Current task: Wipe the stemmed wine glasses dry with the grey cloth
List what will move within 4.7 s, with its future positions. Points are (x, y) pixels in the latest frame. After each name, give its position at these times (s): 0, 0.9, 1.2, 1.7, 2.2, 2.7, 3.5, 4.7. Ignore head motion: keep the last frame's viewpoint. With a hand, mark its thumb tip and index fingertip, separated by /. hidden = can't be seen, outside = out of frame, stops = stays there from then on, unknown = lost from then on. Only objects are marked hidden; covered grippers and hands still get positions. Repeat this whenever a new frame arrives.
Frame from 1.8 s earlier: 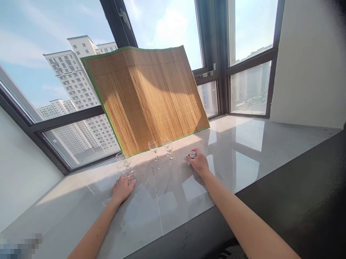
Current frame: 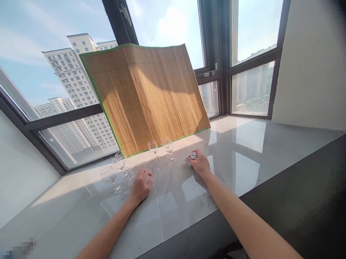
grey cloth: (192, 156) (193, 155) (193, 156) (193, 157) (192, 157) (192, 157) (192, 158) (169, 156)
clear stemmed wine glass: (154, 149) (149, 154) (135, 158) (130, 159) (129, 160) (129, 160) (129, 160) hidden
clear stemmed wine glass: (169, 150) (169, 150) (169, 150) (169, 150) (169, 150) (168, 150) (140, 162) (124, 167)
left hand: (150, 176)/(152, 177) (160, 167)/(156, 162) (148, 168)/(145, 166) (144, 168)/(138, 166) (163, 168)/(162, 165) (175, 167)/(175, 159) (152, 174)/(147, 170) (161, 176)/(161, 172)
right hand: (190, 158)/(192, 155) (191, 158)/(192, 155) (190, 159)/(191, 155) (190, 159)/(191, 156) (190, 158)/(192, 155) (190, 158)/(191, 155) (190, 158)/(191, 156) (169, 157)/(173, 143)

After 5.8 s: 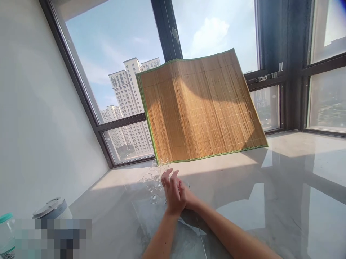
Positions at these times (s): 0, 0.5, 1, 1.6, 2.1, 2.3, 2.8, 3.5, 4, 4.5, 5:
grey cloth: hidden (191, 184) (198, 178) (221, 185) (206, 174) (206, 175) (205, 173) (204, 172) (202, 173) (198, 175) (187, 178)
clear stemmed wine glass: (164, 178) (164, 178) (164, 178) (164, 178) (164, 178) (164, 178) (164, 178) (164, 178) (164, 178) (186, 175) (181, 176)
left hand: (179, 182)/(178, 172) (180, 181)/(180, 175) (171, 182)/(174, 172) (194, 192)/(200, 194) (177, 185)/(178, 183) (180, 185)/(181, 185) (181, 186)/(182, 188) (168, 180)/(156, 175) (170, 183)/(160, 181) (186, 182)/(185, 177) (181, 183)/(182, 184)

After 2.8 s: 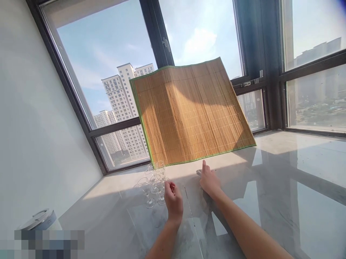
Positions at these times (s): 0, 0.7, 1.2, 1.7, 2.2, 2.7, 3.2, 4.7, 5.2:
grey cloth: (200, 173) (198, 173) (197, 174) (193, 176) (182, 179) (186, 171) (193, 174) (190, 174) (195, 181)
clear stemmed wine glass: (160, 182) (160, 182) (159, 181) (181, 177) (176, 178) (187, 184) (185, 183) (183, 181) (188, 186)
left hand: (176, 187)/(178, 189) (163, 183)/(152, 178) (166, 186)/(156, 185) (181, 184)/(180, 179) (177, 186)/(178, 186) (186, 190)/(187, 195) (183, 189)/(184, 192) (183, 186)/(178, 175) (190, 193)/(187, 179)
right hand: (205, 178)/(204, 161) (204, 178)/(203, 162) (204, 178)/(202, 161) (197, 179)/(197, 161) (185, 183)/(181, 162) (192, 175)/(188, 160) (195, 175)/(194, 162) (196, 177)/(190, 164) (195, 175)/(192, 168)

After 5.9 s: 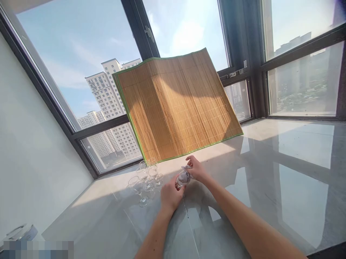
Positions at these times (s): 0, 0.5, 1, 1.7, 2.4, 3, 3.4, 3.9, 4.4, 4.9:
grey cloth: (184, 177) (183, 175) (183, 171) (179, 186) (186, 168) (183, 172) (198, 164) (197, 164) (197, 164) (200, 162)
clear stemmed wine glass: (136, 188) (136, 188) (136, 188) (136, 188) (136, 188) (136, 188) (137, 186) (138, 184) (150, 176) (159, 175)
clear stemmed wine glass: (181, 181) (181, 178) (181, 177) (157, 172) (175, 167) (181, 167) (198, 158) (200, 157) (198, 156) (201, 152)
left hand: (184, 186)/(181, 175) (183, 184)/(180, 174) (182, 182)/(178, 175) (166, 174)/(170, 179) (177, 177)/(179, 185) (176, 178)/(177, 176) (149, 178)/(134, 174) (146, 182)/(134, 186) (157, 181)/(149, 178) (165, 180)/(158, 175)
right hand: (185, 169)/(186, 161) (184, 167)/(185, 162) (188, 169)/(188, 162) (179, 185)/(173, 175) (187, 166)/(188, 158) (176, 168)/(182, 156) (193, 159)/(202, 148) (196, 161)/(202, 152) (202, 168)/(202, 158) (202, 165)/(204, 160)

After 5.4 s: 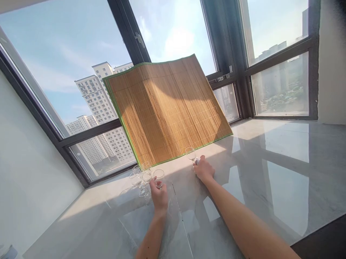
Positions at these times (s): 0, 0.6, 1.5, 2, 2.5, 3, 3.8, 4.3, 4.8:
grey cloth: (196, 163) (187, 157) (175, 167) (180, 179) (181, 169) (183, 170) (179, 168) (174, 169) (175, 166)
clear stemmed wine glass: (159, 178) (163, 175) (172, 177) (166, 175) (172, 176) stops
left hand: (163, 184)/(157, 178) (166, 182)/(159, 175) (172, 187)/(172, 180) (167, 184)/(165, 178) (170, 187)/(170, 179) stops
right hand: (196, 164)/(200, 161) (186, 160)/(187, 152) (179, 167)/(176, 161) (174, 169)/(174, 164) (178, 161)/(179, 158) (183, 157)/(186, 155) (185, 164)/(181, 158) (175, 172)/(172, 162) (181, 170)/(175, 156)

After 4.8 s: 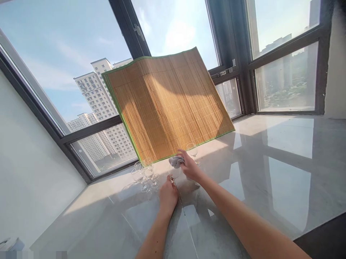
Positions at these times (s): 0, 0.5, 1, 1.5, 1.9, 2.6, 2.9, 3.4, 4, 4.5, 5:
grey cloth: (176, 161) (178, 167) (177, 167) (176, 170) (178, 170) (179, 167) (178, 158) (179, 177) (174, 163) (180, 167) (179, 182)
clear stemmed wine glass: (175, 173) (176, 173) (176, 173) (176, 173) (176, 174) (176, 174) (168, 169) (167, 169) (171, 170) (166, 169) (167, 171)
left hand: (171, 182)/(172, 175) (172, 184)/(174, 176) (172, 183)/(173, 176) (173, 183)/(174, 180) (173, 183)/(176, 181) (173, 183)/(175, 179) (171, 179)/(171, 174) (171, 178)/(168, 171) (171, 181)/(168, 174) (171, 177)/(173, 178) (177, 184)/(178, 179)
right hand: (182, 165)/(177, 152) (183, 166)/(175, 155) (181, 162)/(176, 153) (179, 161)/(178, 153) (180, 162)/(178, 152) (181, 161)/(180, 153) (185, 156)/(184, 148) (175, 164)/(175, 158) (177, 165)/(173, 154) (182, 166)/(180, 153) (179, 180)/(171, 165)

